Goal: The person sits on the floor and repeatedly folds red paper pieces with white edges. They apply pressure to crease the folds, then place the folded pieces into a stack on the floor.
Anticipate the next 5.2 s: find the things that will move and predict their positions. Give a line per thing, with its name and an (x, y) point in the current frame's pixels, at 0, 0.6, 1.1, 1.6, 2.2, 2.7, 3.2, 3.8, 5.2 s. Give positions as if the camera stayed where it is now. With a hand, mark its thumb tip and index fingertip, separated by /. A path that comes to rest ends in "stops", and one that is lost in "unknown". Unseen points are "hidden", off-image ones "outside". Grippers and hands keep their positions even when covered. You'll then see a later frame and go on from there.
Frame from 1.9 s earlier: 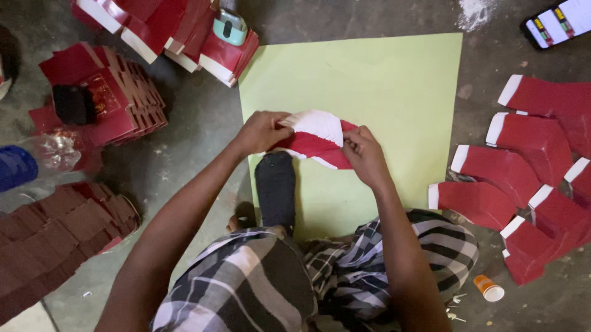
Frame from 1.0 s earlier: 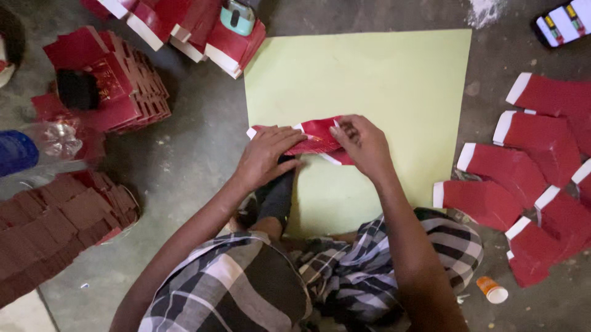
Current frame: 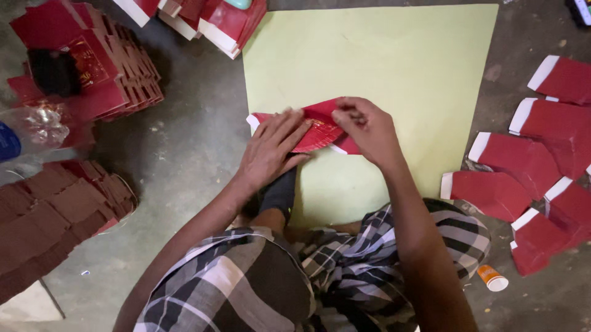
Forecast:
left hand: (306, 157)/(306, 118) (305, 161)/(305, 123) (307, 163)/(304, 122) (307, 163)/(306, 125) (309, 162)/(303, 121) (307, 160)/(302, 122) (306, 162)/(300, 124) (304, 160)/(296, 121) (283, 145)/(294, 125)
right hand: (337, 116)/(339, 104) (336, 119)/(344, 107) (337, 120)/(344, 106) (340, 120)/(348, 111) (328, 111)/(328, 101) (324, 113)/(329, 101) (319, 121)/(328, 104) (318, 119)/(324, 106) (321, 115)/(323, 109)

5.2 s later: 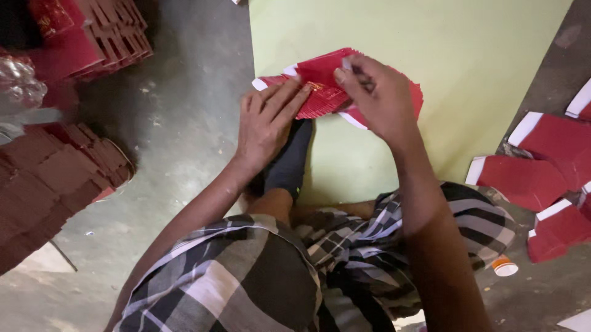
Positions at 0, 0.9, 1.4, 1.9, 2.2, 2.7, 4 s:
left hand: (293, 113)/(307, 90) (293, 115)/(306, 92) (290, 114)/(300, 88) (289, 116)/(301, 88) (291, 118)/(300, 95) (291, 115)/(302, 91) (285, 112)/(291, 84)
right hand: (340, 79)/(343, 70) (330, 84)/(341, 66) (327, 81)/(336, 67) (331, 73)/(332, 64) (326, 74)/(335, 53) (329, 76)/(338, 57) (336, 73)/(347, 60)

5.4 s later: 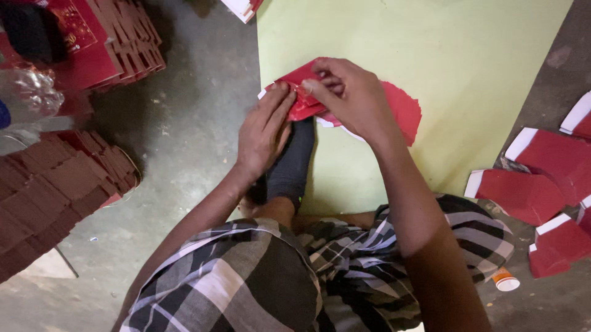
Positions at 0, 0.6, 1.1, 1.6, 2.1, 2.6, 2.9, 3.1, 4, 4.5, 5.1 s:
stack of red paper envelopes with white flaps: (325, 101) (325, 104) (323, 107) (338, 104) (336, 105) (332, 106) (331, 105) (331, 104) (333, 107) stops
left hand: (287, 120)/(290, 91) (284, 116)/(286, 92) (281, 118)/(284, 95) (287, 114)/(287, 93) (281, 112)/(284, 93) (280, 118)/(283, 92) (282, 114)/(283, 85) (283, 114)/(283, 88) (284, 109)/(285, 80) (291, 108)/(286, 75) (298, 106)/(292, 70)
right hand: (309, 85)/(316, 65) (310, 84)/(323, 66) (312, 87)/(322, 64) (341, 66)/(340, 59) (333, 86)/(326, 78) (331, 87)/(328, 78) (328, 89)/(325, 77) (332, 86)/(328, 75) (326, 86)/(326, 74) (327, 90)/(318, 71) (326, 87)/(315, 63)

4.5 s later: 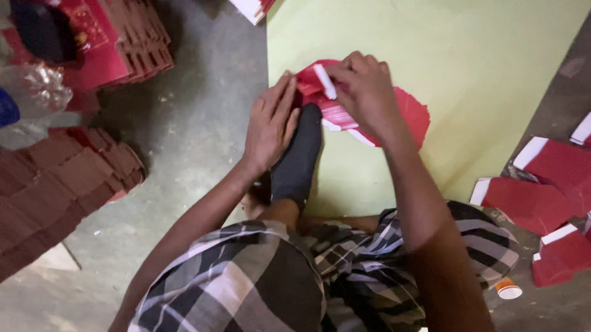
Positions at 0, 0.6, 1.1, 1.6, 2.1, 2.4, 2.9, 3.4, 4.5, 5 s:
stack of red paper envelopes with white flaps: (340, 108) (342, 110) (358, 101) (350, 111) (348, 104) (352, 110) (349, 128) (332, 121) (362, 162) (357, 156)
left hand: (296, 109)/(293, 76) (304, 107)/(299, 71) (311, 100)/(308, 65) (318, 103)/(309, 65) (322, 100)/(311, 61) (317, 105)/(295, 66) (329, 142)/(346, 111) (319, 128)/(336, 86) (358, 165)/(372, 144) (345, 160)/(356, 148)
right hand: (333, 92)/(325, 72) (333, 89)/(322, 65) (333, 122)/(326, 95) (293, 84)/(295, 56) (348, 125)/(368, 80) (404, 133)/(415, 126) (352, 139)/(367, 109) (326, 140)/(361, 89) (388, 148)/(408, 117) (401, 149)/(444, 124)

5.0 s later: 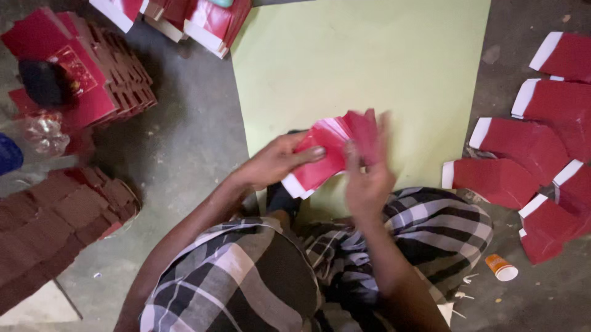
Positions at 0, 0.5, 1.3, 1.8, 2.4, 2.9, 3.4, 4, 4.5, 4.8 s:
stack of red paper envelopes with white flaps: (331, 150) (329, 137) (314, 125) (313, 129) (316, 117) (313, 114) (316, 116) (313, 110) (311, 121) (309, 119)
left hand: (320, 156)/(330, 145) (309, 149)/(317, 123) (301, 114)/(308, 107) (295, 111)/(297, 101) (299, 109)/(302, 99) (298, 107)/(303, 104) (307, 101)/(306, 94) (309, 96)/(306, 87) (311, 109)/(312, 97) (307, 96)/(307, 89)
right hand: (365, 139)/(395, 112) (354, 141)/(363, 124) (321, 141)/(349, 96) (367, 116)/(390, 88) (329, 134)/(355, 87) (307, 134)/(325, 99) (308, 131)/(324, 100) (305, 132)/(321, 102) (304, 133)/(326, 103) (303, 130)/(322, 98)

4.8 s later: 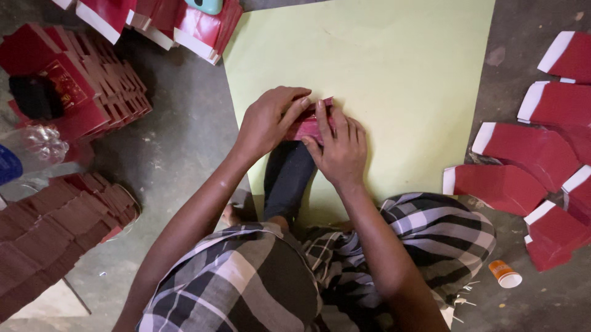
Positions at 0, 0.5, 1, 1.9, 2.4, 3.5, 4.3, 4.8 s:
stack of red paper envelopes with white flaps: (308, 124) (310, 121) (304, 126) (322, 128) (319, 129) (305, 117) (322, 104) (305, 127)
left hand: (305, 101)/(306, 92) (303, 99)/(301, 100) (292, 96)/(286, 102) (308, 118)/(314, 115) (322, 149)/(315, 116) (315, 118)/(309, 113) (315, 105)/(304, 80) (295, 143)/(295, 109)
right hand: (302, 135)/(321, 102) (302, 134)/(322, 108) (300, 140)/(322, 108) (322, 146)/(354, 105) (365, 141)/(364, 85) (353, 55)/(342, 47) (336, 124)/(345, 96) (348, 141)/(369, 103)

